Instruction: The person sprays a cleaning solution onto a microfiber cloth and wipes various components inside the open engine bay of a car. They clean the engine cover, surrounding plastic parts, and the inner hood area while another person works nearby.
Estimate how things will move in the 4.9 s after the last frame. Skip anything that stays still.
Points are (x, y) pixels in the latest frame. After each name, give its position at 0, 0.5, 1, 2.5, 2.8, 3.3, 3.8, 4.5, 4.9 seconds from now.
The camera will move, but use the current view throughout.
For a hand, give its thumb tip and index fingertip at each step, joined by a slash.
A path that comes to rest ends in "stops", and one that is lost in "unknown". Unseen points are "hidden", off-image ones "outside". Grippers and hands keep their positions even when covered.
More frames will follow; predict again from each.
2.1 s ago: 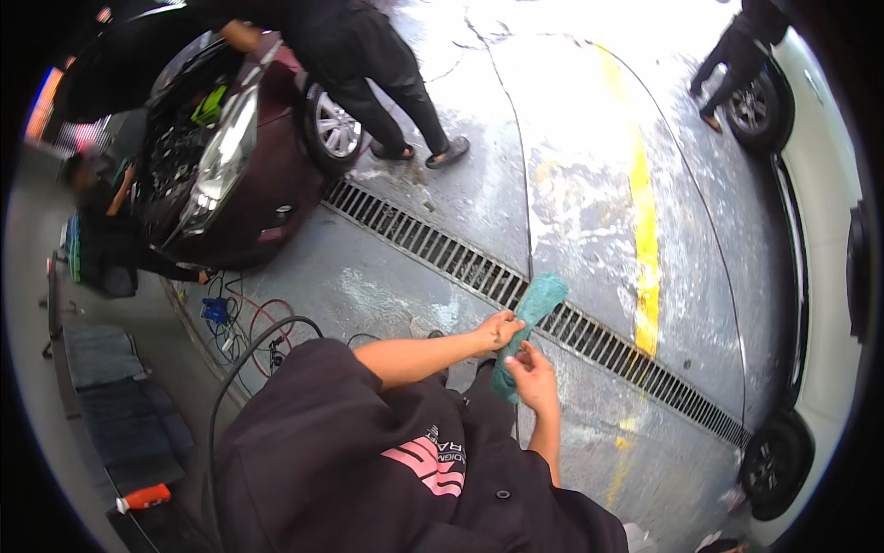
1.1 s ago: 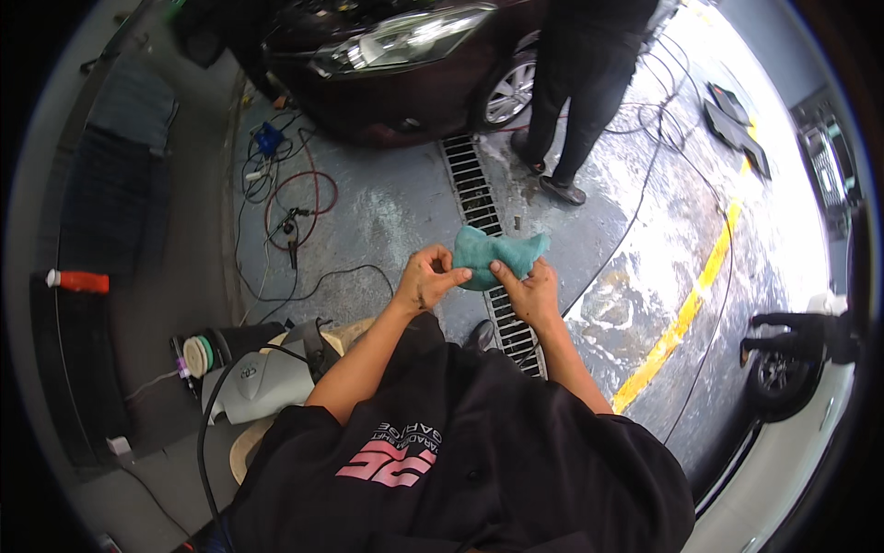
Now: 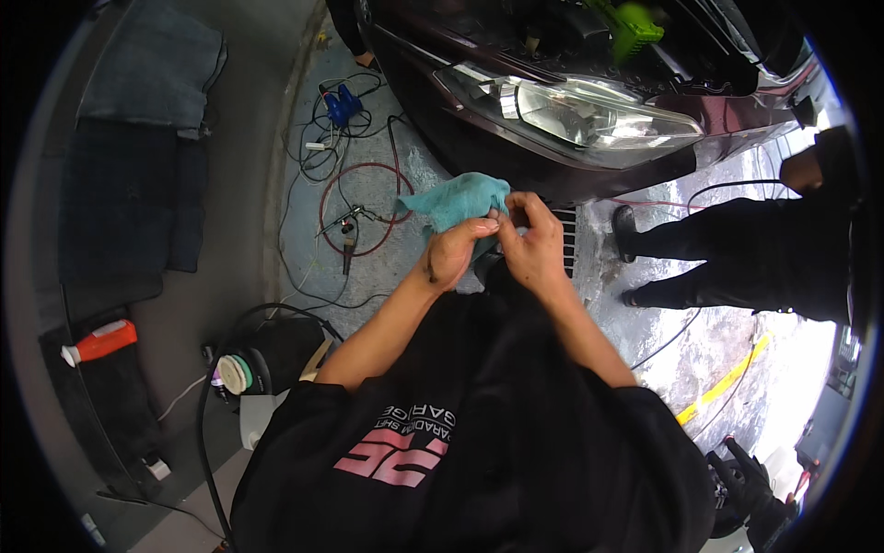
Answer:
teal microfiber cloth: (460, 202) (452, 96) outside (525, 26) outside outside outside (449, 17) (338, 66)
left hand: (490, 220)/(498, 206) (445, 84)/(439, 82) outside outside outside outside outside (413, 7)/(429, 7) (315, 92)/(293, 70)
right hand: (487, 218)/(502, 193) (468, 110)/(475, 95) (442, 1)/(432, 3) (623, 53)/(610, 53) (632, 32)/(628, 25) outside outside (483, 1)/(472, 8) (335, 64)/(336, 68)

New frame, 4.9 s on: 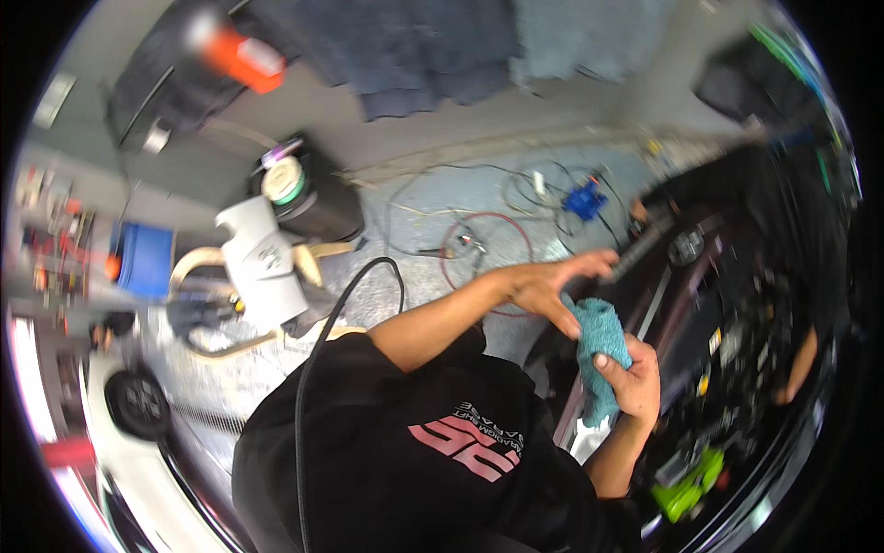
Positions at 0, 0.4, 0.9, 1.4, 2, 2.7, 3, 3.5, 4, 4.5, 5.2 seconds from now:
teal microfiber cloth: (599, 354) (442, 213) (290, 214) (246, 176) (275, 123) (300, 123) (303, 119) (317, 106) (327, 112) (333, 137) (338, 127)
orange spray bottle with white trigger head: (239, 55) (239, 55) (239, 55) (235, 45) (356, 165) (413, 166) (416, 184) (401, 199) (394, 204) (421, 151) (431, 169)
left hand: (571, 339)/(608, 266) (426, 206)/(441, 207) (257, 214)/(275, 200) (225, 170)/(244, 165) (262, 90)/(273, 102) (279, 82)/(292, 98) (279, 76)/(295, 90) (289, 63)/(304, 76) (305, 71)/(319, 87) (323, 97)/(335, 102) (327, 82)/(343, 90)
right hand: (599, 360)/(600, 346) (462, 190)/(460, 165) (236, 54)/(248, 0) (208, 42)/outside (318, 163)/(331, 150) (378, 157)/(393, 144) (385, 177)/(399, 161) (369, 194)/(380, 175) (359, 200)/(370, 179) (378, 142)/(394, 125) (390, 162)/(404, 144)

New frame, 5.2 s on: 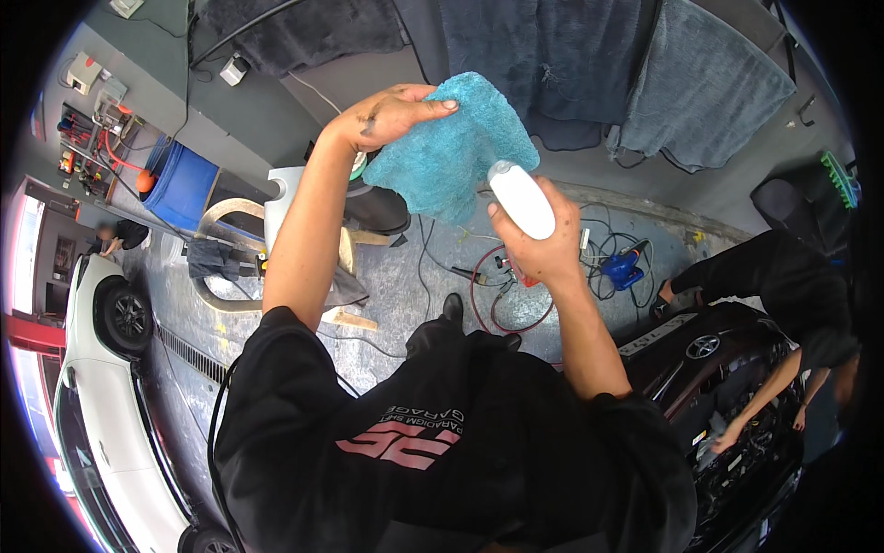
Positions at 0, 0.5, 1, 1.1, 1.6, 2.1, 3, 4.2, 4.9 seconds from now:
teal microfiber cloth: (452, 151) (461, 151) (462, 146) (463, 145) (459, 154) (477, 165) (452, 140) (341, 114) (552, 404)
orange spray bottle with white trigger head: (524, 223) (505, 256) (510, 260) (527, 253) (537, 249) (530, 255) (502, 255) (401, 19) (401, 19)
left hand: (461, 103)/(464, 111) (469, 99)/(466, 107) (459, 91)/(459, 101) (458, 93)/(458, 103) (469, 110)/(471, 116) (489, 124)/(488, 131) (458, 98)/(462, 107) (335, 96)/(348, 102) (616, 366)/(611, 362)
right hand: (497, 209)/(514, 195) (481, 254)/(500, 240) (493, 258)/(510, 244) (509, 247)/(527, 237) (520, 238)/(541, 231) (514, 246)/(533, 234) (478, 252)/(498, 240) (367, 56)/(394, 37) (552, 435)/(550, 393)

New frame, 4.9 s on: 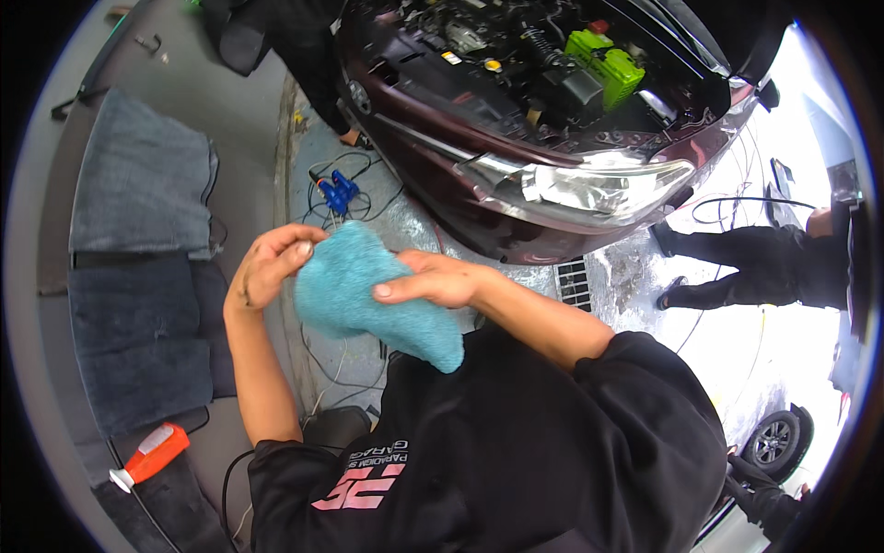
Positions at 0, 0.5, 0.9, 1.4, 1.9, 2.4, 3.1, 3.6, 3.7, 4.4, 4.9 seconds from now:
teal microfiber cloth: (366, 293) (629, 143) (664, 71) (625, 73) (622, 65) (594, 70) (597, 22) (612, 58) (606, 55) (607, 60) (585, 23)
left hand: (304, 246)/(321, 240) (409, 69)/(409, 73) (519, 52)/(508, 34) (560, 56)/(552, 44) (582, 62)/(576, 50) (576, 50)/(569, 59) (606, 35)/(598, 26) (619, 84)/(632, 75) (612, 79)/(623, 69) (618, 81)/(626, 72) (595, 4)/(585, 13)
right hand: (375, 294)/(360, 297) (650, 130)/(631, 130) (639, 73)/(651, 74) (612, 82)/(617, 67) (609, 79)/(613, 61) (590, 74)/(591, 75) (673, 82)/(678, 84) (664, 82)/(671, 82) stops

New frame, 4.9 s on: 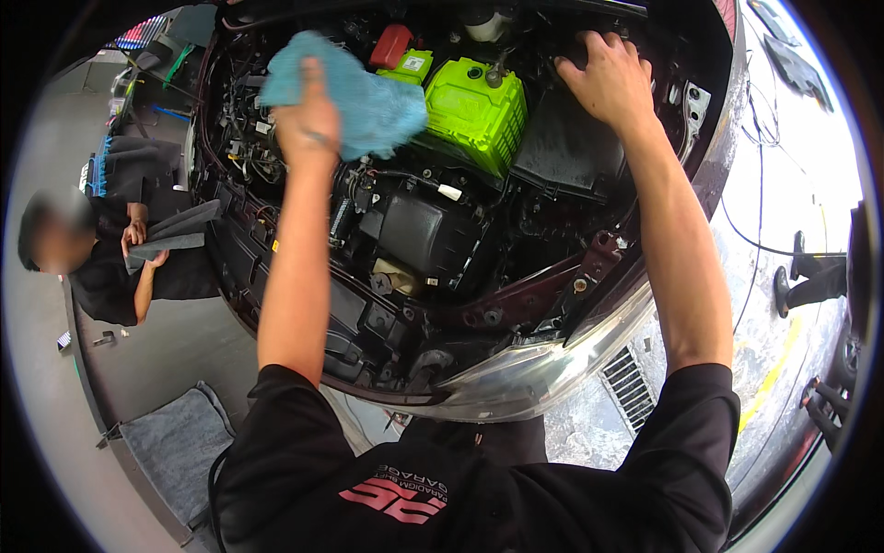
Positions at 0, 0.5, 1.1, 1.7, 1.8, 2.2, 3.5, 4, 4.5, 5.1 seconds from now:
teal microfiber cloth: (345, 100) (444, 98) (448, 101) (330, 171) (296, 166) (384, 82) (384, 104) (392, 105) (383, 112) (382, 114)
left hand: (322, 56)/(339, 72) (488, 122)/(484, 103) (504, 128)/(474, 144) (266, 160)/(304, 136) (223, 174)/(255, 141) (401, 86)/(400, 83) (391, 109)/(365, 113) (396, 98)/(374, 93) stops

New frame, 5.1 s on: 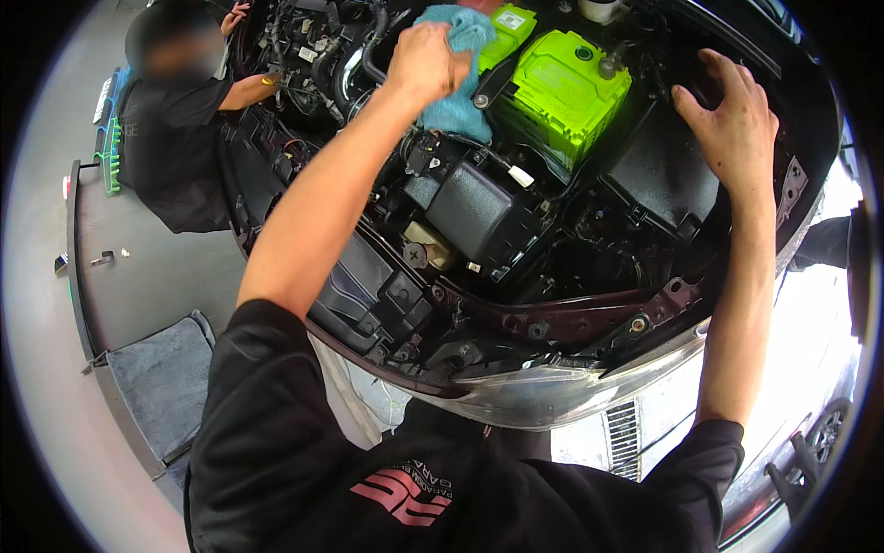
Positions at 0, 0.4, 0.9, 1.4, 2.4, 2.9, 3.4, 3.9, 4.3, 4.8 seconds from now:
teal microfiber cloth: (454, 66) (382, 54) (401, 45) (427, 47) (451, 64) (455, 58) (466, 51) (481, 53) (509, 49) (513, 40)
left hand: (469, 54)/(444, 42) (332, 25)/(362, 17) (430, 44)/(412, 22) (447, 44)/(418, 52) (469, 70)/(432, 66) (481, 76)/(478, 55) (480, 69)/(492, 56) (516, 51)/(505, 49) (529, 16)/(519, 12) (547, 32)/(531, 31)
right hand: (687, 91)/(703, 52) (683, 90)/(699, 54) (683, 89)/(701, 58) (686, 93)/(701, 59) (694, 104)/(706, 69) (691, 103)/(701, 67) (684, 111)/(694, 71) (679, 120)/(689, 79) (673, 112)/(684, 71) (670, 114)/(683, 73)

